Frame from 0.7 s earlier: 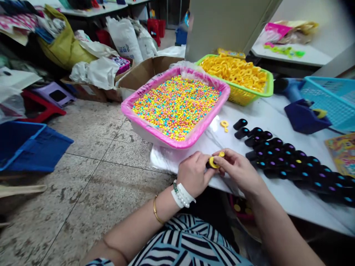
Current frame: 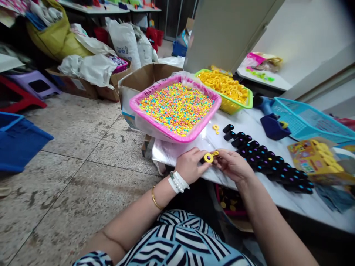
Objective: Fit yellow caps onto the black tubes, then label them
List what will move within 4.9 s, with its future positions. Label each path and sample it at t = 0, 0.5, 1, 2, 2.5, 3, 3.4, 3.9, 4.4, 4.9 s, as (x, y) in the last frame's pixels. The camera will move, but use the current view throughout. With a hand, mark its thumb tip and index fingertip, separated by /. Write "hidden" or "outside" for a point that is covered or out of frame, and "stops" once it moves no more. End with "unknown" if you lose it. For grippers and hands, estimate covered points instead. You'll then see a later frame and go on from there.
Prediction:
black tube: (204, 160) (205, 161) (208, 166) hidden hidden hidden hidden hidden hidden hidden
black tube: (230, 136) (230, 136) (230, 136) (215, 138) (203, 155) (205, 157) stops
yellow cap: (216, 128) (216, 128) (216, 128) (216, 128) (213, 131) (212, 156) (221, 159) (209, 156) (208, 158) (210, 160)
left hand: (211, 164)/(211, 157) (210, 163)/(212, 158) (207, 170)/(207, 167) (215, 141)/(214, 137) (203, 159)/(207, 152) (208, 162)/(209, 155) (207, 161)/(208, 155) (206, 163)/(209, 155) (206, 163)/(209, 157) (210, 152)/(210, 158)
right hand: (216, 151)/(215, 158) (210, 154)/(211, 155) (213, 173)/(214, 165) (235, 194)/(228, 192) (208, 137)/(212, 135) (215, 158)/(217, 158) (219, 162)/(216, 151) (214, 155)/(210, 153) (210, 154)/(208, 152) (210, 152)/(211, 155)

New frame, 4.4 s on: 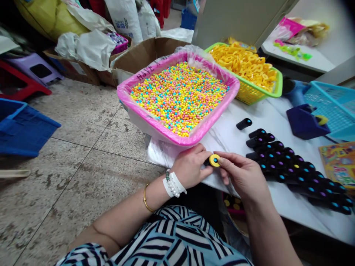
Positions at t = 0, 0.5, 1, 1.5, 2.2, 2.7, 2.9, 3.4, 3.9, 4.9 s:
black tube: (208, 162) (210, 161) (212, 161) (207, 162) (265, 218) hidden hidden hidden hidden hidden
yellow cap: (215, 160) (217, 163) (216, 160) (212, 161) (268, 216) hidden hidden hidden hidden hidden
left hand: (211, 167)/(216, 159) (217, 156)/(216, 163) (218, 168)/(219, 156) (217, 169)/(213, 168) (223, 169)/(219, 157) (237, 123)/(234, 121) (234, 126)/(233, 121) (232, 136)/(235, 125) (233, 136)/(238, 130) (262, 177)/(249, 174)
right hand: (217, 158)/(214, 154) (217, 156)/(218, 157) (233, 168)/(228, 164) (214, 154)/(216, 158) (266, 217)/(265, 215) unknown

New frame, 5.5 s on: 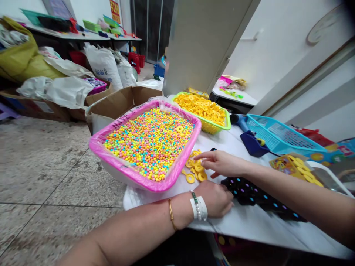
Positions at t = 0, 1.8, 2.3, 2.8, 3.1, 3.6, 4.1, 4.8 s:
yellow cap: hidden hidden hidden hidden hidden hidden (228, 193) (220, 195)
handful of yellow caps: hidden hidden hidden (206, 104) (218, 98) (202, 162) (202, 166) (202, 166)
right hand: (200, 165)/(194, 161) (194, 107)/(199, 103) (199, 112)/(201, 107) (203, 104)/(204, 102) (212, 97)/(213, 97) (198, 170)/(200, 161) (219, 217)/(215, 209) (213, 209)/(212, 195)

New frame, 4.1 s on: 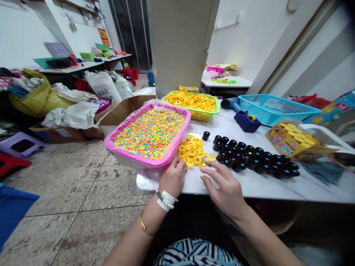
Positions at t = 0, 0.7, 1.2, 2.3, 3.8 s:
black tube: (220, 157) (220, 157) (220, 157) (225, 164) (220, 178)
yellow cap: (211, 158) (211, 166) (215, 167) (239, 187) (224, 177)
left hand: (185, 168)/(187, 164) (196, 172)/(196, 162) (201, 178)/(209, 169) (226, 169)/(222, 164) (229, 181)/(224, 171)
right hand: (207, 177)/(202, 172) (206, 177)/(205, 167) (211, 181)/(214, 170) (240, 187)/(239, 185) (226, 172)/(225, 174)

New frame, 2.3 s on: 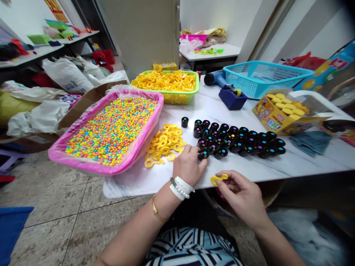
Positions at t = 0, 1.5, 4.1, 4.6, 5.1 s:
black tube: (203, 154) (195, 174) hidden hidden hidden
yellow cap: (216, 180) (200, 172) hidden hidden hidden
black tube: (202, 143) (202, 143) (201, 153) (184, 175) (179, 179)
left hand: (205, 160)/(200, 156) (204, 176)/(201, 165) (206, 159)/(198, 148) (187, 177)/(186, 169) (180, 184)/(182, 176)
right hand: (218, 181)/(217, 178) (201, 166)/(202, 167) (241, 166)/(241, 169) (234, 232)/(218, 225) (192, 172)/(189, 158)

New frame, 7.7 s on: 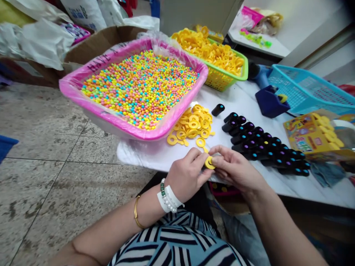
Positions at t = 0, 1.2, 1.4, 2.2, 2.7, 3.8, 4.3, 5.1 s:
black tube: (206, 165) (244, 200) (238, 189) hidden hidden hidden hidden hidden
yellow cap: (210, 163) (249, 199) (243, 188) hidden hidden hidden hidden hidden
black tube: (218, 110) (218, 110) (218, 106) (185, 156) (200, 160) (198, 166) (198, 163) (196, 161)
yellow cap: (201, 143) (201, 143) (201, 142) (202, 141) (203, 173) (204, 163) (203, 161) (202, 161)
left hand: (213, 168)/(211, 159) (217, 167)/(217, 155) (225, 114)/(227, 106) (193, 166)/(195, 152) (200, 168)/(201, 160) (209, 169)/(207, 160) (207, 169)/(206, 156) (207, 170)/(203, 156)
right hand: (213, 157)/(211, 155) (241, 199)/(244, 198) (242, 190)/(246, 184) (198, 166)/(203, 147) (207, 177)/(209, 178) (205, 157)/(204, 153) (207, 159)/(207, 158) (203, 155)/(207, 157)

